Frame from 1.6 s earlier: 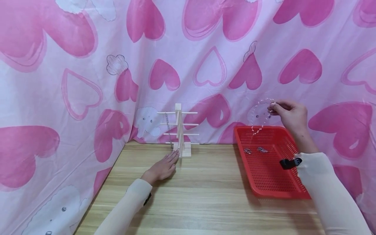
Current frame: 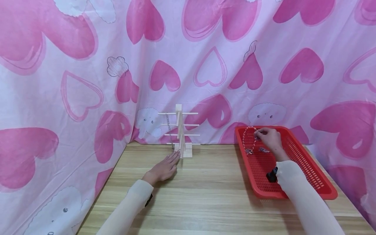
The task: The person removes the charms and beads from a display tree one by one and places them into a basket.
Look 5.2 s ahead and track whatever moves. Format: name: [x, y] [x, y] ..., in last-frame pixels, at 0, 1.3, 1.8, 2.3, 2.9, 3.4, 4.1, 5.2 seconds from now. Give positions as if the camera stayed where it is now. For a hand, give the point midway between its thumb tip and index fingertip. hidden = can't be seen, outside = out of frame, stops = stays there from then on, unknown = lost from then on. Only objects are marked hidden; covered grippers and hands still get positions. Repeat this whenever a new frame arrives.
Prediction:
white bead necklace: [250, 139] [259, 151] stops
right hand: [259, 133] [270, 144] unknown

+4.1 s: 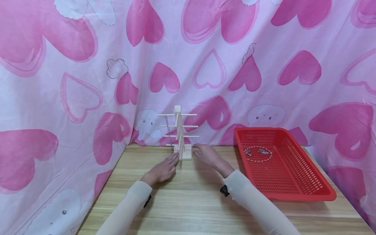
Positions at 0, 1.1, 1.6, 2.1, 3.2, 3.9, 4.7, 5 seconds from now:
silver chain necklace with charm: [169, 132] [169, 132] [169, 132] [169, 132] [169, 132] [167, 132] [157, 135] [156, 136]
left hand: [177, 162] [177, 162] [176, 154] [162, 122] [168, 119] [164, 118] [154, 117] [153, 119]
right hand: [193, 150] [185, 161] [185, 162] unknown

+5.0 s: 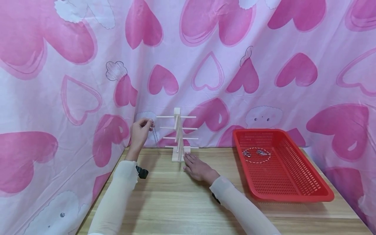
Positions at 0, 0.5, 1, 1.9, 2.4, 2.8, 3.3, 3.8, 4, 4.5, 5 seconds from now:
silver chain necklace with charm: [155, 138] [158, 140] [160, 138] [180, 137] [208, 136] [227, 137] [248, 137] [264, 140] [266, 144] [268, 161] [268, 171]
left hand: [152, 121] [153, 123] [155, 122] [184, 115] [211, 115] [233, 115] [258, 116] [274, 122] [277, 126] [284, 143] [282, 160]

